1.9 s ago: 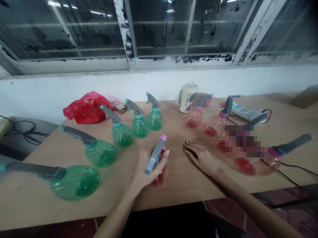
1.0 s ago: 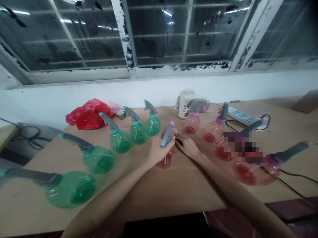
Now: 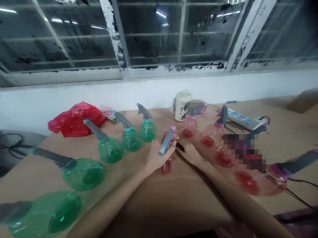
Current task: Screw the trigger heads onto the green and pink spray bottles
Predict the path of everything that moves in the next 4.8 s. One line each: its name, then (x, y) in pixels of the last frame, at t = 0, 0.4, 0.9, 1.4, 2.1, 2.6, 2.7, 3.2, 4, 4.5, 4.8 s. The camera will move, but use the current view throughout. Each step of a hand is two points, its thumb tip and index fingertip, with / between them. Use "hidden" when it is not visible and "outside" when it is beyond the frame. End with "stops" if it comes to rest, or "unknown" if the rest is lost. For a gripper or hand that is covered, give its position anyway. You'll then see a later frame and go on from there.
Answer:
left hand: (175, 142)/(177, 139) (175, 143)/(178, 137) (175, 143)/(178, 137) (175, 140)/(175, 145) (175, 142)/(177, 137) (174, 141)/(176, 137) (175, 141)/(176, 141) (177, 141)/(177, 137) (175, 142)/(177, 138) (177, 142)/(177, 138) (182, 143)/(176, 131)
right hand: (176, 147)/(172, 141) (176, 148)/(174, 139) (177, 149)/(174, 139) (176, 149)/(174, 140) (176, 150)/(174, 141) (177, 149)/(174, 140) (176, 150)/(174, 140) (176, 149)/(174, 142) (177, 150)/(173, 141) (181, 177)/(174, 148) (163, 172)/(171, 154)

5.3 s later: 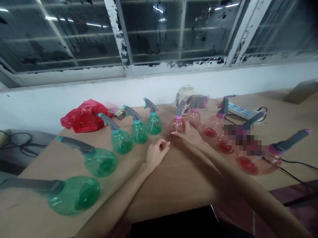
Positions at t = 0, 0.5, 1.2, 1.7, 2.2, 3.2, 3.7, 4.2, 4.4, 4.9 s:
pink spray bottle with gray trigger head: (178, 124) (172, 118) stops
pink spray bottle with gray trigger head: (193, 116) (193, 116) (193, 117) (193, 118) (188, 148) (201, 181) (200, 178) (178, 157) (173, 152) (180, 156)
left hand: (169, 145)/(168, 148) (171, 148)/(169, 151) (171, 149)/(170, 151) (171, 150)/(170, 152) (187, 152)/(178, 132) (202, 177)/(216, 166) (206, 179)/(223, 165) unknown
right hand: (173, 133)/(181, 120) (167, 125)/(176, 113) (194, 121)/(197, 118) (188, 118)/(197, 113) (183, 156)/(187, 143) (193, 158)/(185, 152) (193, 160)/(182, 151) (187, 151)/(185, 145) (186, 144)/(184, 139) (186, 143)/(184, 139)

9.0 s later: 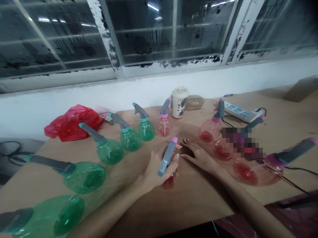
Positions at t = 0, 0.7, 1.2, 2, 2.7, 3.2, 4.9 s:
pink spray bottle with gray trigger head: (168, 171) (168, 171) (169, 170) (169, 170) (173, 171) (181, 156) (184, 127)
left hand: (176, 155)/(181, 148) (176, 153)/(179, 156) (177, 153)/(181, 148) (177, 154)/(180, 149) (182, 156)/(180, 146) (168, 161)/(162, 144) (157, 165)/(159, 167)
right hand: (182, 155)/(181, 144) (182, 156)/(182, 143) (182, 156)/(181, 142) (182, 155)/(181, 144) (173, 199)/(174, 159) (173, 166)/(182, 144) (211, 107)/(216, 103)

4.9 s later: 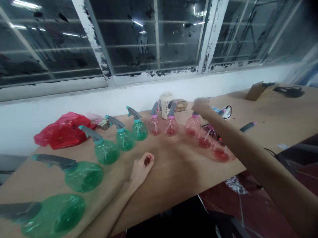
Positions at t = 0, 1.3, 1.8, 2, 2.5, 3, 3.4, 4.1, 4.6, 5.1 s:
pink spray bottle with gray trigger head: (193, 123) (160, 156) (160, 159) (160, 159) (158, 160) (152, 154) (152, 153) (149, 156) (153, 156) (153, 159)
pink spray bottle with gray trigger head: (206, 136) (206, 136) (206, 136) (206, 136) (206, 136) (206, 136) (202, 130) (200, 132) stops
pink spray bottle with gray trigger head: (224, 149) (224, 149) (223, 143) stops
left hand: (152, 159)/(153, 160) (167, 165)/(158, 150) (167, 167)/(158, 150) (166, 167)/(158, 150) (163, 167)/(156, 151) (155, 159)/(151, 144) (158, 157)/(151, 147) (156, 153)/(146, 136) (156, 144)/(156, 138) (157, 142)/(155, 146)
right hand: (191, 107)/(195, 104) (233, 160)/(252, 145) (214, 144)/(224, 136) unknown

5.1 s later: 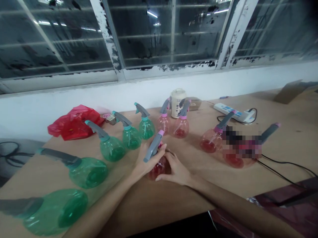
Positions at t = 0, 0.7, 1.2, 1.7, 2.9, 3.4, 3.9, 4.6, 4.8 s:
pink spray bottle with gray trigger head: (158, 161) (161, 156) (161, 156) hidden (157, 156) (155, 155) (153, 155) (156, 157) (156, 157)
left hand: (165, 145)/(162, 150) (165, 141)/(166, 134) (165, 141)/(166, 135) unknown
right hand: (155, 183)/(156, 154) (159, 178)/(161, 146) (160, 182)/(161, 147) (167, 176)/(164, 145) (167, 158)/(164, 148) (165, 158)/(163, 148) (165, 156)/(161, 147) stops

